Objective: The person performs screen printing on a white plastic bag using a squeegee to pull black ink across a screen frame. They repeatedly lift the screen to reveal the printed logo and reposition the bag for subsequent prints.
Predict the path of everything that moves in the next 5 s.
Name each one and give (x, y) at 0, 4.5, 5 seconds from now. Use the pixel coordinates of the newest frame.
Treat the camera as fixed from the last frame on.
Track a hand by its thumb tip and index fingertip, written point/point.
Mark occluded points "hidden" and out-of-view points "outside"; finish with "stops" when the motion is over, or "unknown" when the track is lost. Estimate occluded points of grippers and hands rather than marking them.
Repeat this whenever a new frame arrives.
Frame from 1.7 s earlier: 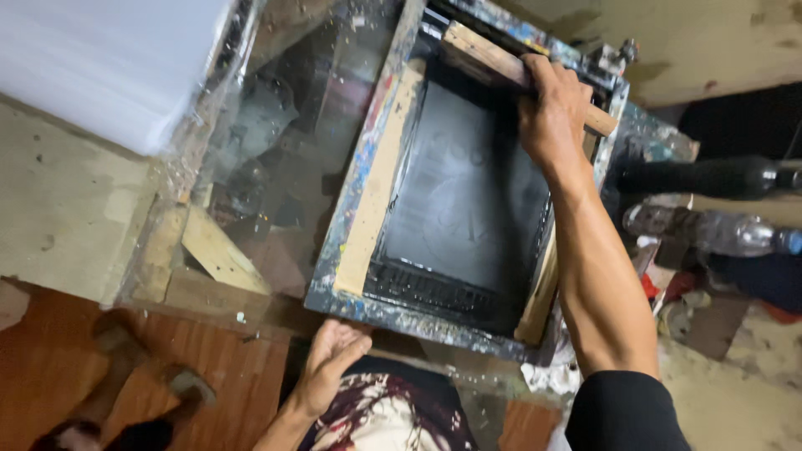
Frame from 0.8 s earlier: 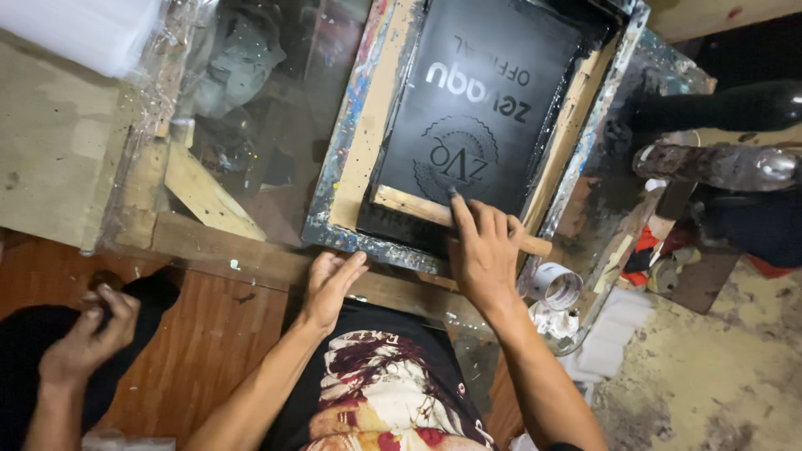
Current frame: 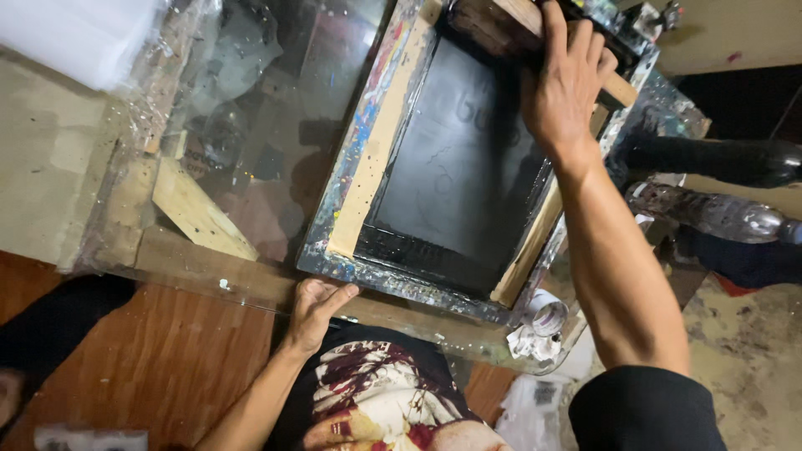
left hand: (357, 286)/(321, 311) (342, 199)/(343, 178) (355, 205)/(351, 192)

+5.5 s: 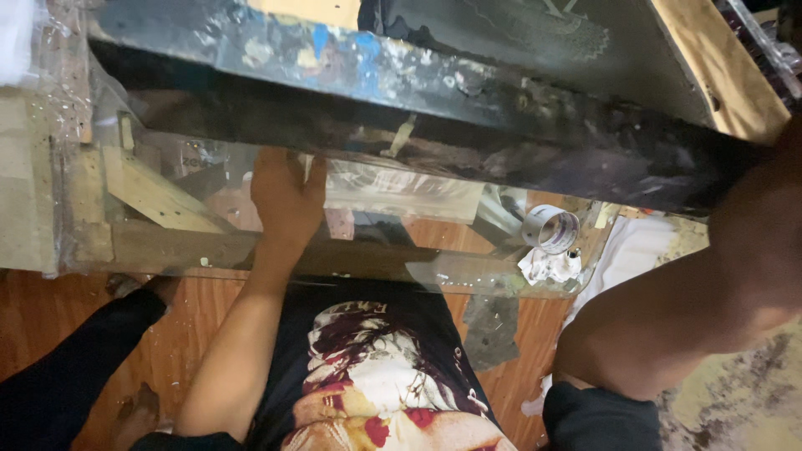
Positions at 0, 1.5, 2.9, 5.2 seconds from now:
paint-splattered screen printing frame: hidden (499, 59) (440, 57) hidden
translucent plastic bag with logo: (401, 185) (425, 189) stops
left hand: (317, 161)/(301, 170) (384, 228)/(373, 180) (341, 264)/(332, 244) (318, 212)/(268, 168)

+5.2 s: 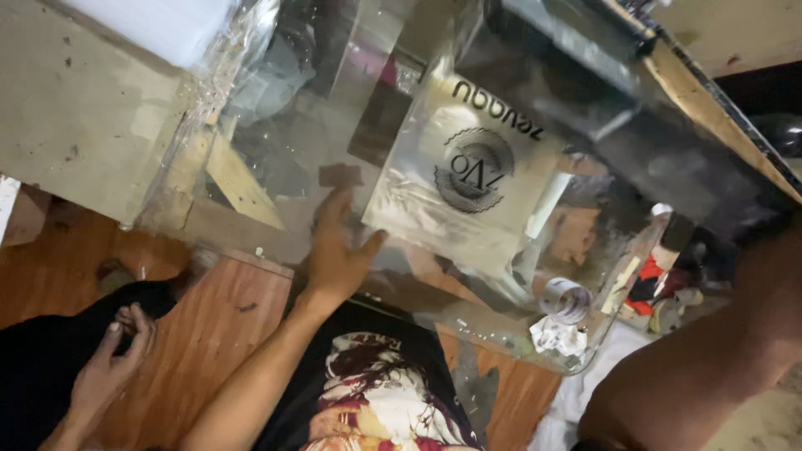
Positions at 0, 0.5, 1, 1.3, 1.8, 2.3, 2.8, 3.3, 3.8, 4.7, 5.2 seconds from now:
wooden squeegee: hidden hidden hidden outside (646, 206) (532, 241) (492, 219) (551, 54) (514, 99) (535, 165) (511, 228)
paint-splattered screen printing frame: hidden (652, 82) (677, 97) (703, 113) (570, 117) (514, 142) (500, 134) (494, 131) (497, 128) (497, 146) (498, 137)
translucent plastic bag with logo: (470, 163) (487, 167) (459, 173) (330, 167) (143, 225) hidden hidden hidden hidden hidden hidden
left hand: (384, 233)/(352, 188) (384, 221)/(380, 210) (300, 204)/(300, 201) (185, 242)/(168, 240) (395, 309)/(365, 263) (402, 293)/(378, 272) (392, 282)/(362, 280) (393, 279)/(374, 268) (393, 271)/(376, 264) (369, 290)/(363, 274) (382, 270)/(359, 278)

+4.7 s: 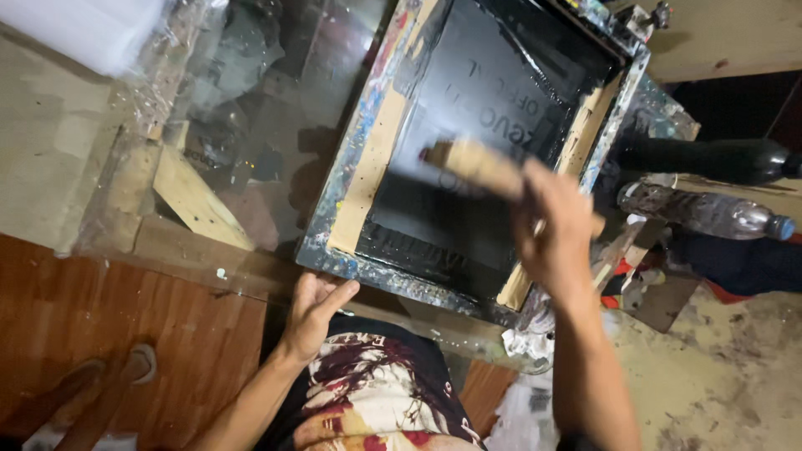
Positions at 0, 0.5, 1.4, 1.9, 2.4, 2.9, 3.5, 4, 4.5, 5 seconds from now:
wooden squeegee: (511, 183) (484, 247) (532, 118) (466, 273) (535, 90) (575, 46) (521, 300) (605, 306) (730, 291) (795, 238)
paint-splattered screen printing frame: (476, 144) (476, 140) (471, 152) (482, 145) (475, 145) (475, 137) (497, 156) (557, 199) (652, 253) (638, 251)
left hand: (339, 296)/(333, 278) (349, 283)/(325, 292) (355, 279)/(349, 278) (346, 290)/(339, 290) (355, 283)/(355, 277) (355, 284)/(314, 302) (370, 319)/(368, 296) (370, 309)/(364, 270) (338, 275)/(288, 251) (338, 279)/(311, 263)
right hand: (521, 208)/(523, 168) (494, 255)/(479, 232) (538, 136)/(535, 94) (467, 286)/(458, 255) (532, 112)/(538, 60) (567, 78)/(577, 13) (541, 322)/(565, 308) (614, 346)/(652, 339) (742, 342)/(799, 320) (740, 310)/outside

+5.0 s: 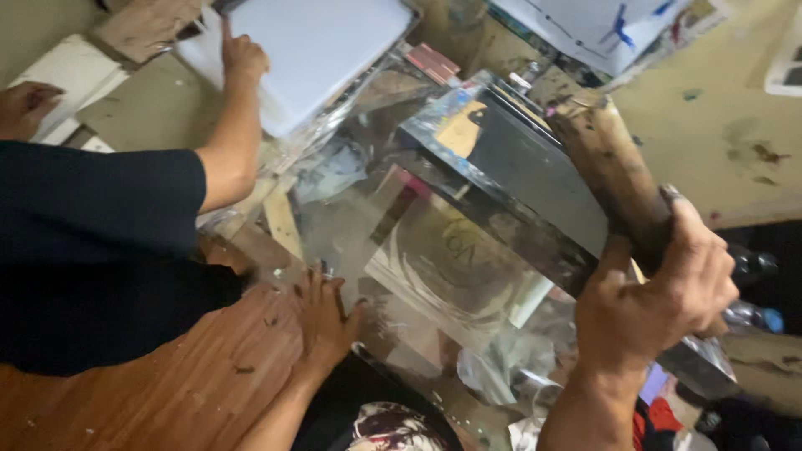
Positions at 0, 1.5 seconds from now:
wooden squeegee: (617, 175) (606, 189)
paint-splattered screen printing frame: (539, 194) (506, 191)
left hand: (360, 306)/(343, 286) (352, 374)/(355, 347)
right hand: (619, 245)/(673, 203) (601, 243)/(653, 199)

